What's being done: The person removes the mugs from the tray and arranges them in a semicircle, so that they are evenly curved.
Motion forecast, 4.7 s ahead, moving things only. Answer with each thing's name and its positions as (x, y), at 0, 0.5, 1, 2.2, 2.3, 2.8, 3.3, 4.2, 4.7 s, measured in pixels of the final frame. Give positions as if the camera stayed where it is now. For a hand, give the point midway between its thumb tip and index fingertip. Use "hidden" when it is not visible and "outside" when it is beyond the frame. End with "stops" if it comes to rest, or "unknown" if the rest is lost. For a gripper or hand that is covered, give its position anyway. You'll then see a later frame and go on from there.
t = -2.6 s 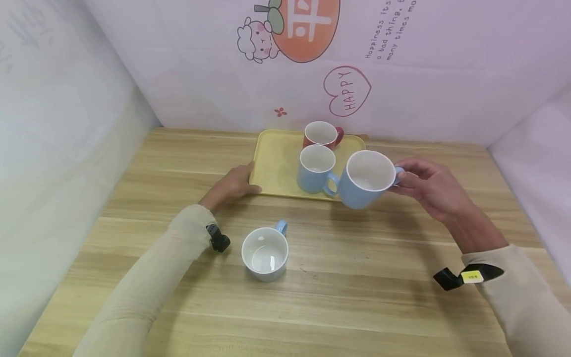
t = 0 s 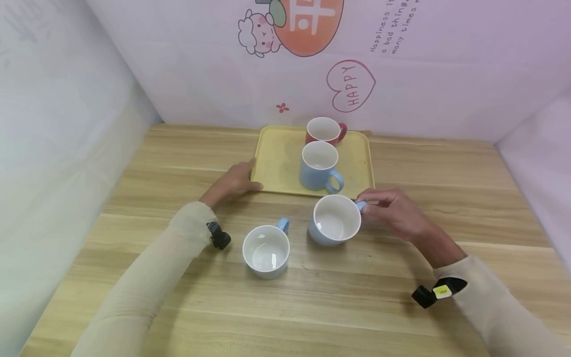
short light blue mug: (335, 220) (327, 227) (321, 230) (311, 233) stops
right hand: (362, 209) (354, 213) (346, 217) (335, 217) stops

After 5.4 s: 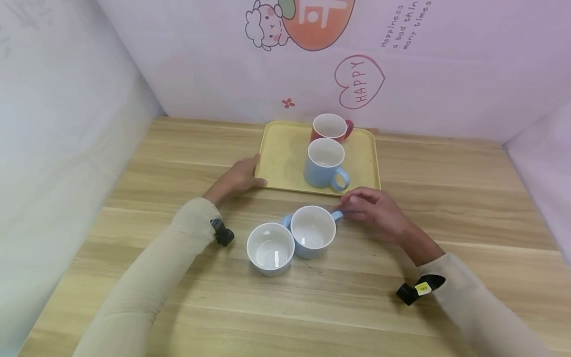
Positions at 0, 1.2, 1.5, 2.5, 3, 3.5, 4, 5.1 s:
right hand: (351, 199) (359, 169) (354, 170) (348, 176) (352, 171) stops

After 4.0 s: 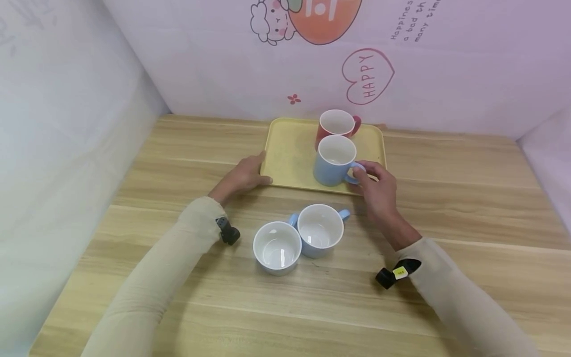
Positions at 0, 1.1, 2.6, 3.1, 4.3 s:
tall light blue mug: (335, 160) (335, 160) (350, 163) (358, 165) (387, 184)
right hand: (359, 165) (359, 165) (379, 165) (389, 166) (424, 191)

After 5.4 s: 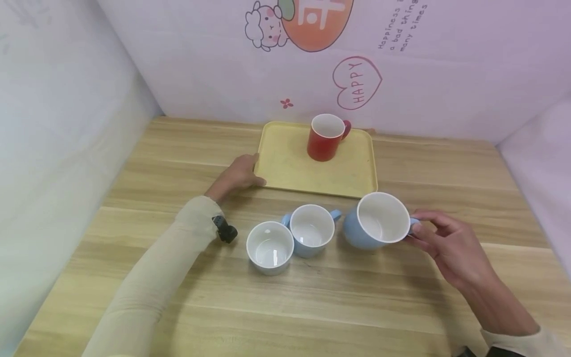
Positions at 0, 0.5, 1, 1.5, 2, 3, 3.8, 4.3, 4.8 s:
tall light blue mug: (377, 221) (366, 235) (360, 239) (356, 235) stops
right hand: (416, 223) (404, 234) (394, 236) (389, 231) (385, 230) (383, 229) (392, 207) (386, 165) (373, 132)

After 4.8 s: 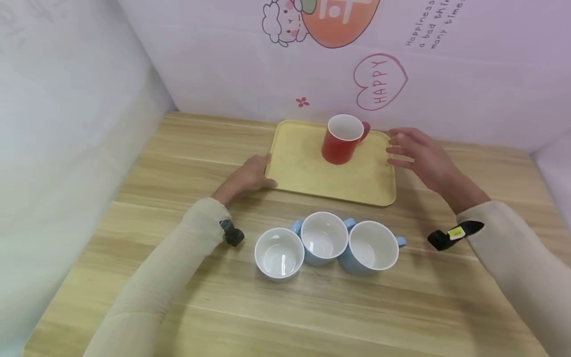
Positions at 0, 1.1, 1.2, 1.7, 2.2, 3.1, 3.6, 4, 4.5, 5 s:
red mug: (343, 139) (343, 140) (343, 140) (343, 140) (340, 143) (350, 141) (369, 148) (387, 148) (410, 161) (428, 180)
right hand: (397, 135) (368, 124) (365, 126) (367, 127) (370, 134) (383, 136) (404, 142) (426, 145) (450, 158) (477, 179)

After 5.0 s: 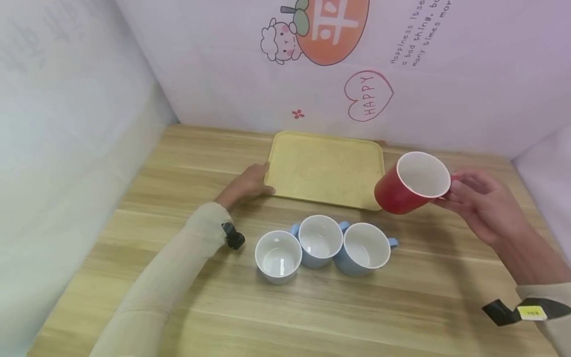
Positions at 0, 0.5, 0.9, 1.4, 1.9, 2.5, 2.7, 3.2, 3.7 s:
red mug: (412, 182) (424, 196) (424, 218) (431, 242) (428, 270) (423, 290) (416, 293) (397, 287) (396, 287)
right hand: (455, 181) (473, 197) (472, 216) (478, 239) (473, 262) (463, 279) (454, 280) (434, 277) (429, 277)

